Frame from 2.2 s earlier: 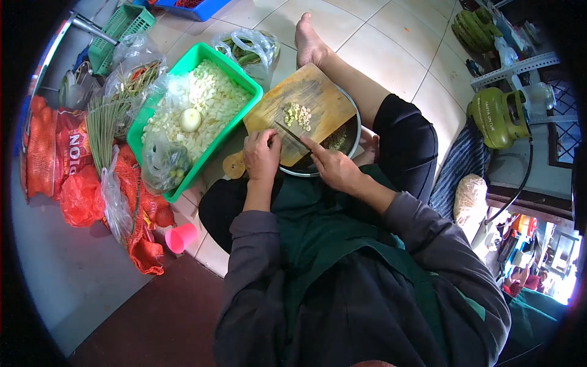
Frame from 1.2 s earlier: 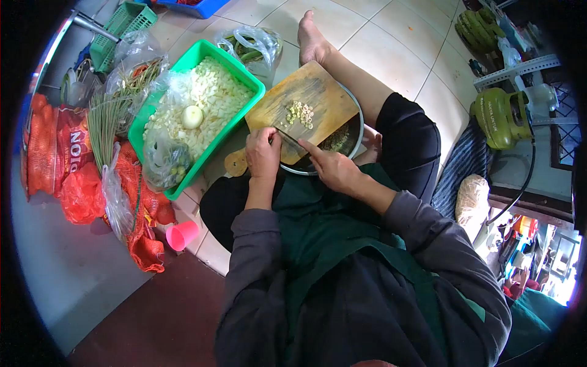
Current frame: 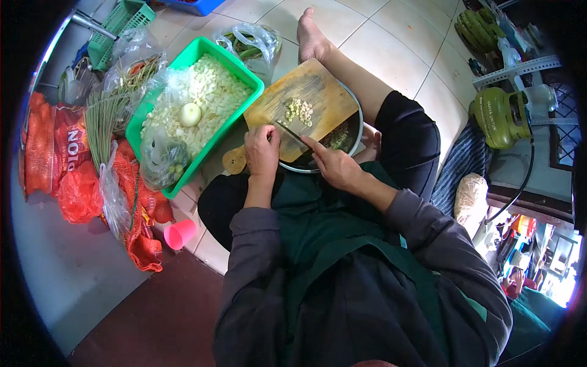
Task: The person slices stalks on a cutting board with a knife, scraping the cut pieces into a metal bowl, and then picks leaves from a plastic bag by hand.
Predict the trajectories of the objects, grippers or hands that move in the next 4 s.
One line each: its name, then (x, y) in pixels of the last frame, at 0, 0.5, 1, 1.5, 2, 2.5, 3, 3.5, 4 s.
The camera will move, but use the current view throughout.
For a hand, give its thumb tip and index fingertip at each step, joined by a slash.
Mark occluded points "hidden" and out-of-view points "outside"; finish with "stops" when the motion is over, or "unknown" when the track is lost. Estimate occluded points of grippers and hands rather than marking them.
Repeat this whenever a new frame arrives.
kitchen knife: (294, 136) (293, 137) (283, 133) (290, 138) (290, 137) (294, 140) (287, 137) (290, 132) (280, 130)
right hand: (313, 157)/(306, 134) (311, 155)/(303, 133) (301, 153)/(292, 130) (309, 157)/(300, 135) (309, 156)/(301, 135) (315, 161)/(303, 138) (314, 161)/(296, 135) (313, 153)/(299, 129) (300, 153)/(289, 129)

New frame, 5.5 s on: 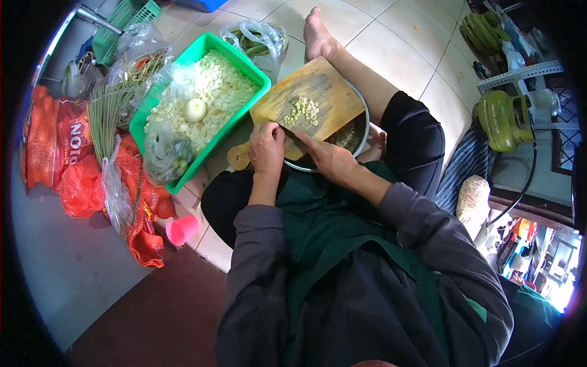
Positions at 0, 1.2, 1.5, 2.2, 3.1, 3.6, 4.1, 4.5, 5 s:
kitchen knife: (288, 131) (294, 135) (286, 131) (300, 131) (315, 128) (332, 117) (335, 115) (334, 118) (341, 114)
left hand: (278, 128)/(276, 128) (280, 129)/(276, 129) (281, 130)/(277, 130) (281, 128)/(279, 127) (281, 126)/(277, 124) (287, 134)/(288, 127) (189, 99)/(177, 84) (265, 163)/(247, 142) (256, 161)/(245, 150)
right hand: (309, 152)/(299, 129) (313, 155)/(303, 132) (306, 151)/(297, 128) (319, 151)/(310, 126) (336, 149)/(329, 126) (347, 142)/(344, 123) (348, 139)/(347, 120) (345, 142)/(346, 126) (350, 138)/(351, 123)

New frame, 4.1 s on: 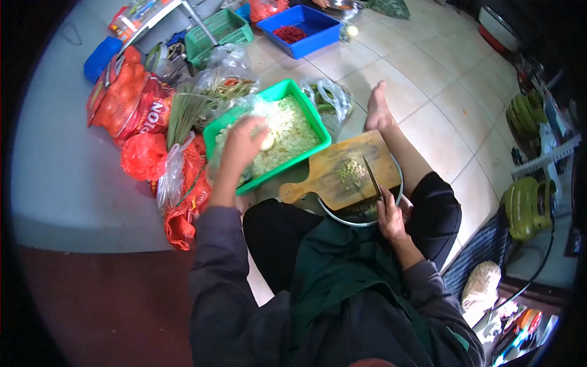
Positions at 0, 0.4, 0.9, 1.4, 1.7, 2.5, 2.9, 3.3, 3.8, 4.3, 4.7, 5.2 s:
kitchen knife: (374, 181) (372, 183) (378, 181) (333, 206) (358, 192) (343, 200) (349, 195) (360, 193) (396, 181) (411, 175) (405, 177) (387, 182)
wooden cutting board: (351, 171) (354, 170) (354, 175) (360, 177) (368, 179) (369, 174) (362, 177) (358, 180) (335, 150) (334, 163) (360, 176) (360, 174)
pile of sliced lemongrass pieces: (351, 172) (351, 172) (349, 177) (349, 181) (354, 180) (374, 184) stops
left hand: (269, 133)/(263, 117) (308, 204)/(299, 182) (301, 200)/(296, 187) (293, 195)/(289, 181) (301, 185)/(298, 170) (293, 175)/(294, 160) (284, 183)/(284, 165) (280, 189)/(282, 170) (258, 180)/(252, 164) (274, 197)/(267, 186) (313, 204)/(306, 192) (311, 199)/(305, 187)
right hand: (379, 203)/(382, 187) (376, 204)/(380, 192) (380, 202)/(385, 190) (344, 228)/(344, 209) (359, 219)/(362, 202) (342, 231)/(348, 214) (345, 224)/(352, 209) (349, 217)/(356, 206) (384, 198)/(392, 189) (396, 194)/(406, 186) (391, 195)/(403, 186) (378, 201)/(389, 188)

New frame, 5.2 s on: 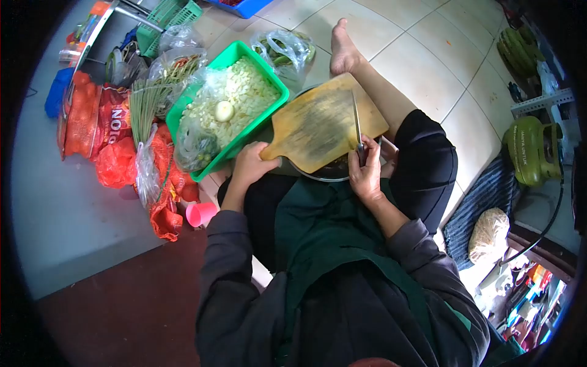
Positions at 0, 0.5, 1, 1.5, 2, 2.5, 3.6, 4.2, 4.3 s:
kitchen knife: (358, 128) (388, 119) (372, 117) (334, 116) (338, 111) (344, 111) (377, 95) (373, 112) (363, 116)
wooden cutting board: (327, 124) (254, 58) (242, 93) (218, 122) (226, 123) (225, 123) (247, 121) (321, 125) (321, 124)
left hand: (278, 162)/(270, 150) (225, 133)/(220, 124) (221, 165)/(216, 158) (229, 186)/(222, 181) (231, 186)/(223, 181) (232, 185)/(224, 180) (238, 184)/(227, 178) (279, 162)/(271, 148) (279, 161)/(271, 148)
right hand: (351, 152)/(362, 136) (369, 144)/(386, 129) (357, 134)/(358, 129) (352, 130)/(353, 124) (350, 123)/(352, 115) (351, 118)/(353, 114) (369, 114)/(372, 107) (371, 126)/(372, 115) (365, 130)/(365, 114)

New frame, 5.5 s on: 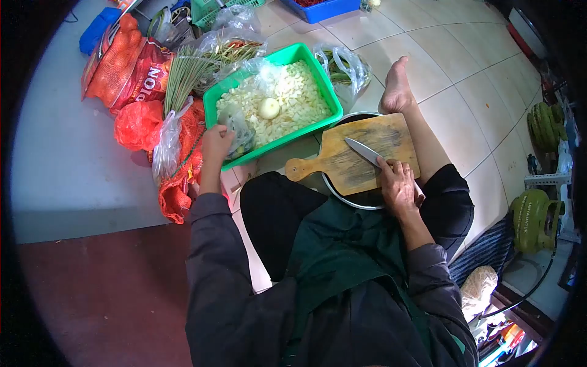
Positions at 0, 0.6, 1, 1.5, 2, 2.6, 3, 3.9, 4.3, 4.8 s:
kitchen knife: (372, 157) (373, 157) (368, 160) (371, 159) (374, 157) (399, 177) stops
clear plastic bag of leaves and limes: (236, 133) (228, 134) (229, 132) (225, 124) (272, 133) (344, 177) (347, 173) (367, 167) (369, 170) (375, 177)
left hand: (232, 133)/(225, 128) (198, 135)/(198, 130) (224, 130)/(213, 123) (195, 117)/(198, 115) (218, 106)/(228, 104) (306, 158)/(312, 153) (297, 149)/(303, 146) (336, 161)/(335, 140) (328, 159)/(331, 141) (336, 160)/(337, 146)
right hand: (384, 176)/(380, 158) (384, 175)/(381, 159) (382, 176)/(376, 163) (384, 175)/(378, 162) (386, 174)/(382, 158) (365, 187)/(359, 171) (377, 168)/(370, 161) (347, 170)/(348, 159) (341, 164)/(346, 161) (339, 166)/(344, 160)

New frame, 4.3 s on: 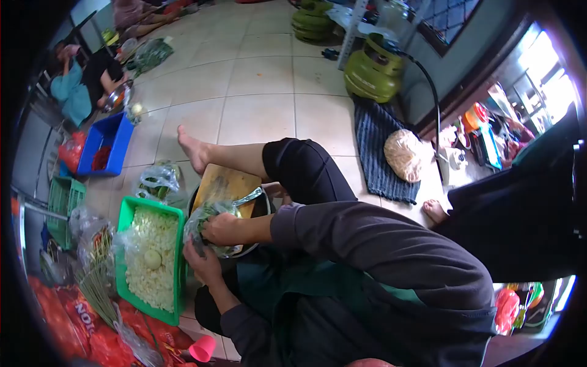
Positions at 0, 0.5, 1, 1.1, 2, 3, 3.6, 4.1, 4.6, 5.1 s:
clear plastic bag of leaves and limes: (211, 226) (217, 225) (219, 227) (218, 232) (219, 228) (214, 231) (216, 238) stops
left hand: (203, 246)/(191, 235) (205, 241)/(197, 233) (211, 246)/(206, 236) (210, 247)/(207, 240) (215, 236)/(211, 234) (196, 239)/(194, 242) (187, 243)/(189, 243) (188, 242)/(188, 242) (195, 239)/(193, 239) (197, 239)/(195, 241)
right hand: (213, 239)/(213, 233) (214, 241)/(213, 234) (221, 233)/(218, 226) (221, 228)/(217, 221) (217, 196)/(213, 192) (222, 186)/(211, 186) (205, 228)/(207, 223) (198, 227)/(200, 224) (201, 237)/(198, 229) (199, 236)/(197, 230)

